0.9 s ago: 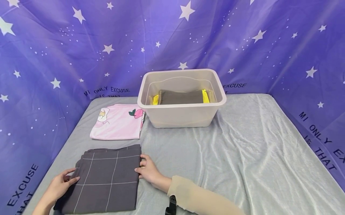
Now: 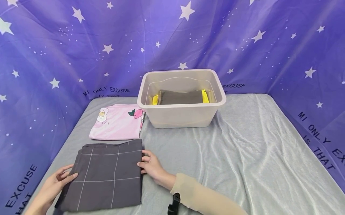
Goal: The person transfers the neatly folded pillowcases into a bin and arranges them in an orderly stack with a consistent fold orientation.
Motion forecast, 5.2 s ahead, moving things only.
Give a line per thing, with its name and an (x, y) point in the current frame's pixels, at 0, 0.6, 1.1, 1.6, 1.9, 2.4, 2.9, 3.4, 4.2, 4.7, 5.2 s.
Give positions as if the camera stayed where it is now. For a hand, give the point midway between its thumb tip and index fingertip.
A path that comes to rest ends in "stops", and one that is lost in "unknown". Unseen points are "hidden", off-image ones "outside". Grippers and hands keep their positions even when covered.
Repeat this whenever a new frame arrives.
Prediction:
dark gray grid-pattern pillowcase: (106, 174) (110, 170) (112, 166) (117, 161) (121, 157) (126, 153) (133, 150) (139, 147) (150, 141) (159, 134) (167, 127)
left hand: (78, 170) (81, 166) (81, 163) (83, 160) (87, 156) (93, 151) (98, 147) (104, 144) (116, 137) (126, 129) (136, 120)
right hand: (140, 158) (145, 151) (147, 146) (151, 141) (156, 137) (162, 134) (170, 133) (178, 131) (190, 126) (199, 121) (207, 115)

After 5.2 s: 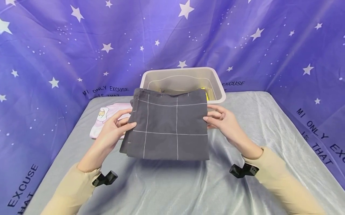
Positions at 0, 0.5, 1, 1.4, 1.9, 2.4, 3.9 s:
dark gray grid-pattern pillowcase: (168, 125) (175, 117) (180, 110) (181, 104) (183, 98) (184, 93) (183, 82)
left hand: (137, 118) (145, 110) (148, 102) (151, 96) (154, 89) (155, 84) (156, 75)
right hand: (207, 113) (214, 105) (217, 97) (218, 90) (219, 83) (219, 77) (215, 67)

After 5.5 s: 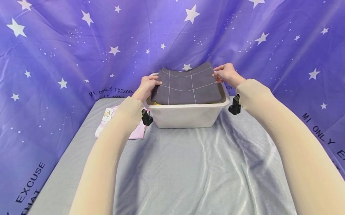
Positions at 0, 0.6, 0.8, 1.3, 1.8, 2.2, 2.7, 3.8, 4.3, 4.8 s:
dark gray grid-pattern pillowcase: (187, 87) (188, 87) (187, 87) (184, 97) stops
left hand: (162, 80) (163, 81) (163, 82) (159, 78) (156, 82) (149, 89) (135, 98) (112, 117) (106, 121) (105, 120)
right hand: (216, 72) (215, 73) (215, 74) (211, 76) (202, 82) (195, 90) (183, 108) (156, 135) (149, 134) (146, 128)

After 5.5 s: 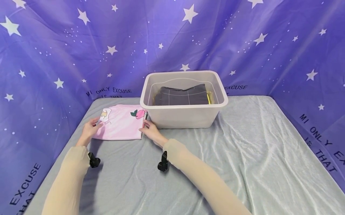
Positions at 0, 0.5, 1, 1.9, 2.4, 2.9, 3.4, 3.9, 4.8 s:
pink cartoon-print pillowcase: (120, 123) (121, 123) (121, 122) (122, 122) (122, 123) (122, 123) (120, 125) (116, 125) (110, 122)
left hand: (101, 121) (102, 123) (102, 124) (102, 126) (102, 127) (103, 128) (97, 126) (90, 125) (76, 126)

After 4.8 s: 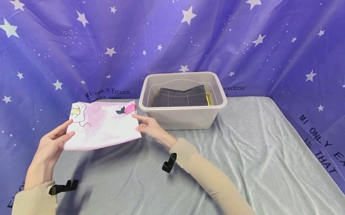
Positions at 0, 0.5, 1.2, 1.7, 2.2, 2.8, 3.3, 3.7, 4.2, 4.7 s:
pink cartoon-print pillowcase: (104, 125) (102, 119) (115, 111) (131, 106) (148, 101) (163, 97) (173, 94) (180, 91) (183, 87) (185, 86)
left hand: (74, 128) (70, 124) (83, 116) (101, 109) (119, 103) (135, 98) (145, 94) (152, 91) (157, 85) (160, 83)
right hand: (135, 123) (136, 116) (150, 109) (166, 105) (181, 102) (196, 98) (204, 94) (211, 92) (214, 86) (214, 84)

